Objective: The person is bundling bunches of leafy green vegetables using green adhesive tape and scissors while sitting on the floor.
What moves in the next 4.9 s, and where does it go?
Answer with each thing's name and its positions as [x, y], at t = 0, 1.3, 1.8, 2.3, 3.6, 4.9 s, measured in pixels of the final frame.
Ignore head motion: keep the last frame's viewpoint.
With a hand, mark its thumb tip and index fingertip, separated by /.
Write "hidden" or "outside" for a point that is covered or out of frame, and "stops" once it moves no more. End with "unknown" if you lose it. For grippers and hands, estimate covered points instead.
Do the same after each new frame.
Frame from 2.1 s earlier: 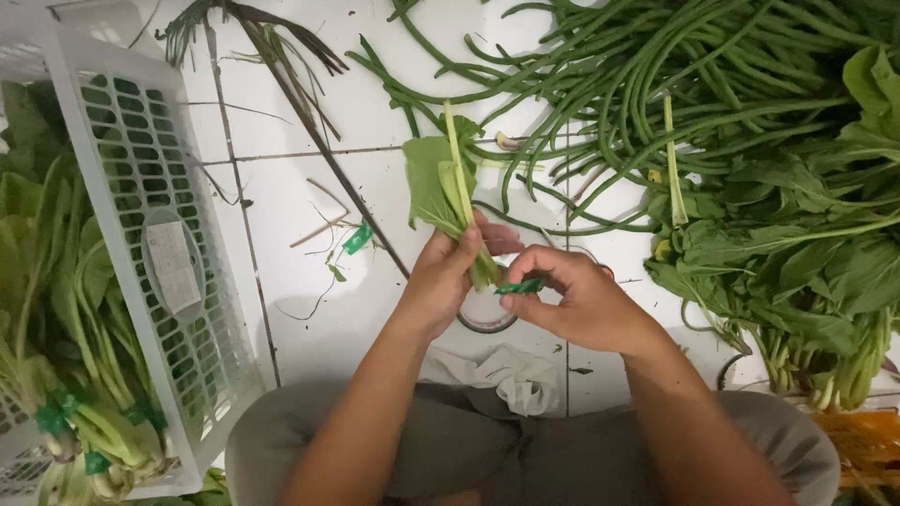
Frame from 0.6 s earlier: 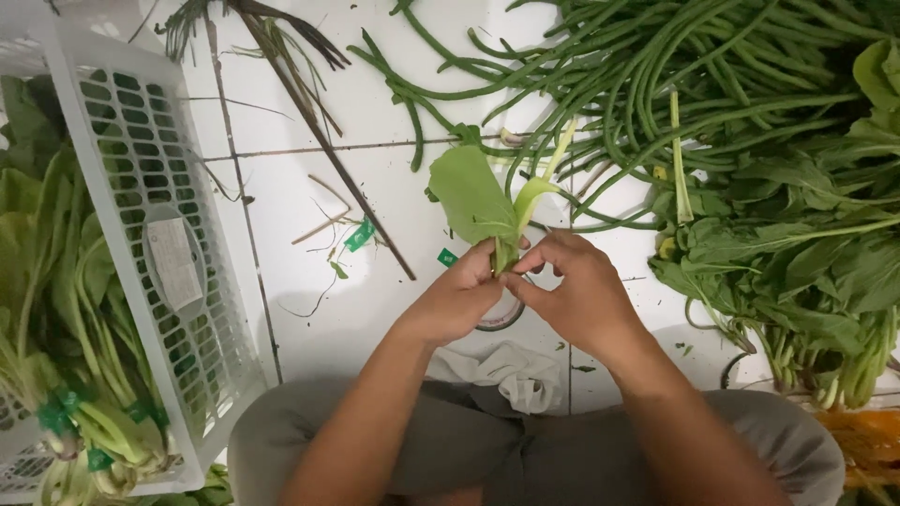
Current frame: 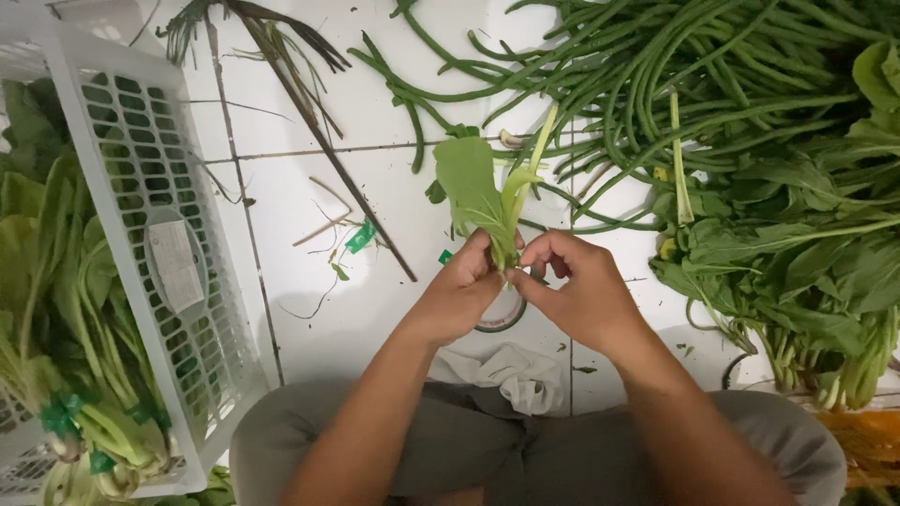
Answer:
small bunch of leafy greens: [495, 205] [505, 218] [498, 221] [490, 213] [505, 189] [504, 199]
strip of green tape: hidden hidden [519, 284] [525, 277] [521, 264] [512, 274]
left hand: [500, 272]/[524, 249] [526, 294]/[521, 265] [517, 286]/[519, 261] [513, 268]/[524, 250] [511, 257]/[513, 241] [500, 261]/[508, 254]
right hand: [516, 279]/[526, 269] [537, 293]/[538, 292] [532, 290]/[535, 284] [551, 280]/[543, 275] [539, 262]/[537, 243] [531, 267]/[533, 246]

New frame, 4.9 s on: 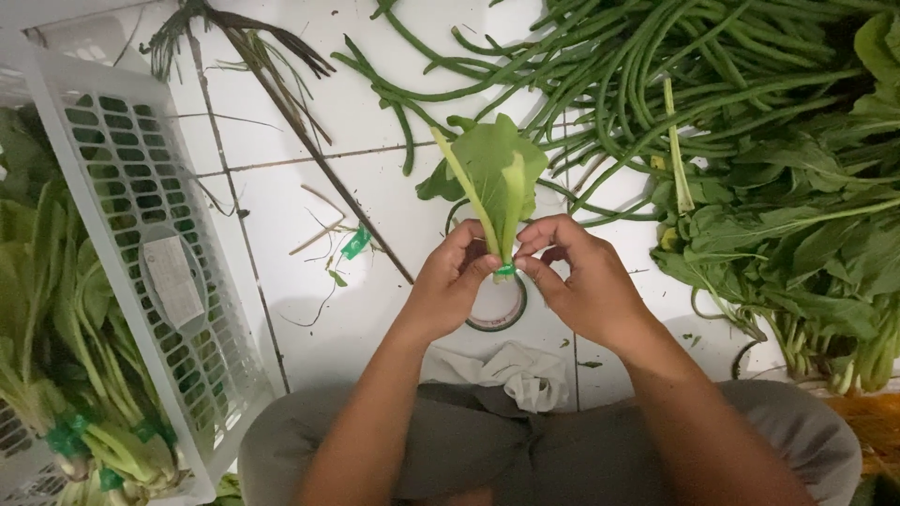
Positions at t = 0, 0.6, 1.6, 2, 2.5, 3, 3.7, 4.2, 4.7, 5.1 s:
small bunch of leafy greens: [495, 194] [492, 193] [483, 187] [486, 178] [506, 167] outside [66, 251] [66, 251] [66, 251] hidden
roll of green tape: [494, 299] [494, 299] [494, 299] [494, 299] [494, 299] [494, 299] [494, 299] [494, 299] [520, 249] [532, 243]
left hand: [492, 256]/[500, 249] [489, 253]/[508, 250] [486, 260]/[499, 221] [484, 252]/[498, 217] [477, 250]/[480, 201] outside [90, 324]/[96, 307] [446, 263]/[431, 244] [492, 235]/[487, 229] [499, 234]/[487, 224]
right hand: [524, 262]/[525, 240] [512, 266]/[519, 246] [515, 261]/[536, 256] [518, 264]/[527, 257] [558, 223]/[563, 213] [561, 231]/[561, 227] [592, 217]/[575, 205] [568, 250]/[572, 244] [554, 269]/[555, 229] [560, 284]/[554, 267]

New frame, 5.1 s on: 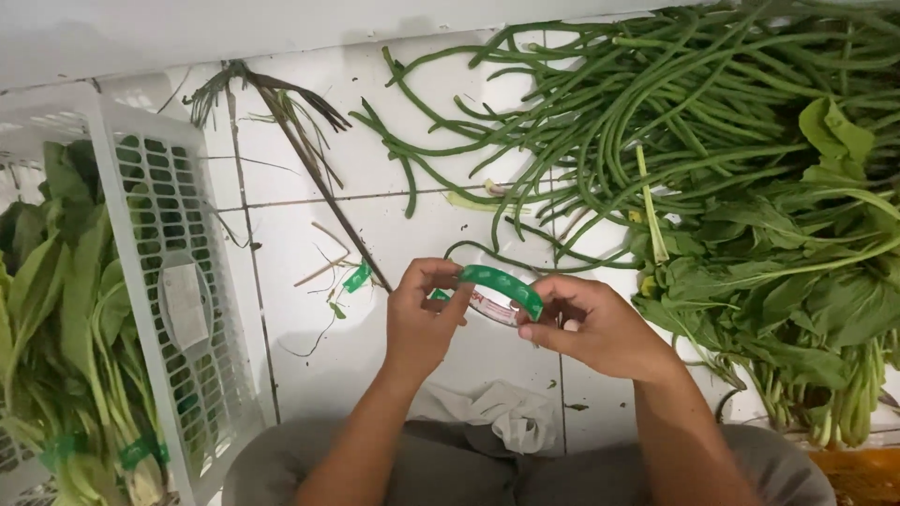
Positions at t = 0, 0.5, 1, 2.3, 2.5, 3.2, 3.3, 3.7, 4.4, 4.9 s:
roll of green tape: [499, 295] [498, 295] [505, 299] [499, 272] [495, 273] [493, 283] [493, 287] [500, 300] [479, 306] [476, 307]
left hand: [468, 285]/[456, 275] [469, 288]/[465, 259] [524, 341]/[488, 255] [477, 294]/[477, 285] [471, 291]/[469, 289] [462, 289]/[459, 291] [459, 286]/[455, 288] [438, 279]/[448, 287] [433, 282]/[439, 289] [434, 278]/[437, 281]
right hand: [526, 334]/[520, 317] [521, 339]/[521, 328] [531, 330]/[538, 330] [521, 309]/[516, 295] [517, 308]/[508, 295] [515, 318]/[503, 309] [517, 320]/[507, 313] [524, 330]/[522, 326] [495, 339]/[505, 337] [486, 350]/[490, 338]

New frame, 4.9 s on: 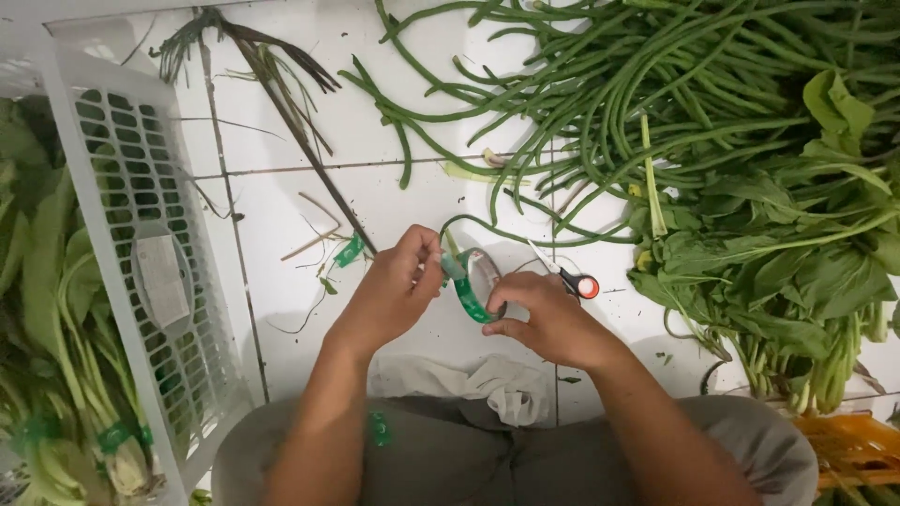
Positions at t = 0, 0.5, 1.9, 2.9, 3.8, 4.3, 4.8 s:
left hand: [435, 255]/[438, 259] [450, 254]/[451, 251] [461, 262]/[458, 293] [482, 273]/[475, 257] [450, 245]/[436, 238] [452, 249]/[443, 249] [446, 246]/[439, 246]
right hand: [488, 329]/[492, 317] [490, 327]/[485, 322] [499, 326]/[492, 323] [493, 328]/[490, 325] [494, 324]/[493, 323] [488, 328]/[489, 326] [573, 303]/[573, 276]

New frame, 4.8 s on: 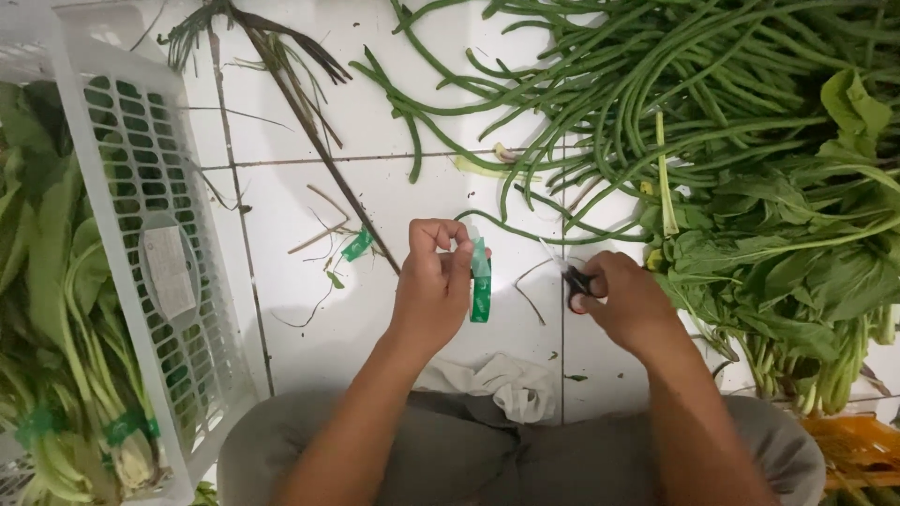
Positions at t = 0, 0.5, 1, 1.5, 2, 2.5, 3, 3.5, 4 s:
roll of green tape: [481, 285] [486, 288] [486, 288] [489, 305] [491, 309] [490, 305] [513, 275] stops
black and orange scissors: [571, 275] [573, 285] [569, 298] [554, 287] [553, 292] [558, 293] [594, 262] [594, 262] hidden
strip of green tape: hidden hidden hidden hidden hidden [495, 267] [475, 255] [501, 278] [524, 259]
left hand: [462, 245]/[454, 245] [461, 248]/[450, 242] [479, 263]/[468, 248] [493, 280]/[485, 263] [499, 286]/[490, 277] [484, 261]/[481, 256] [457, 242]/[457, 233] [487, 268]/[487, 260] [495, 280]/[483, 252]
right hand: [585, 305]/[586, 278] [581, 308]/[584, 280] [588, 337]/[575, 288] [573, 326]/[556, 279] [571, 330]/[547, 286] [579, 312]/[559, 297] [584, 270]/[577, 267] [513, 275]/[510, 267] [532, 252]/[529, 252]

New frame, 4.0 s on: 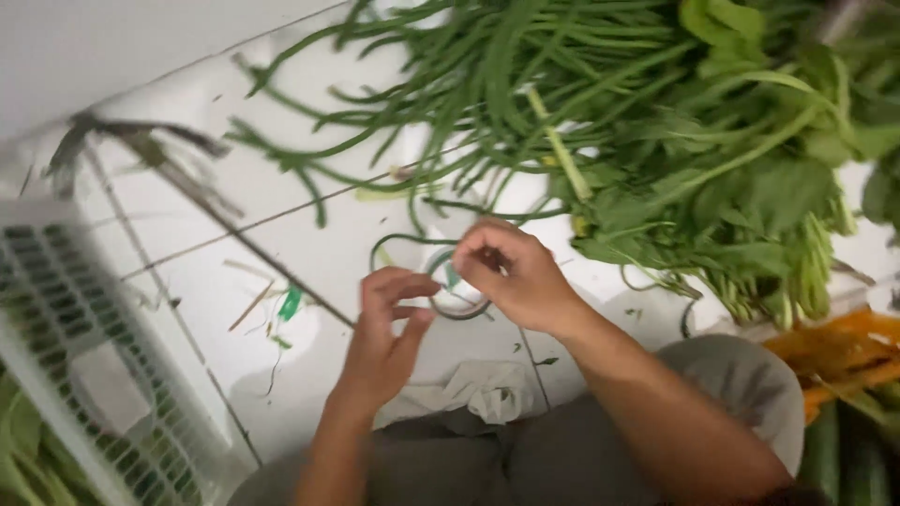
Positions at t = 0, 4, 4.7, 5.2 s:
leafy green stalk: hidden outside [558, 313] [394, 346]
strip of green tape: [453, 274] hidden hidden [521, 207]
left hand: [428, 303]/[413, 276] outside unknown

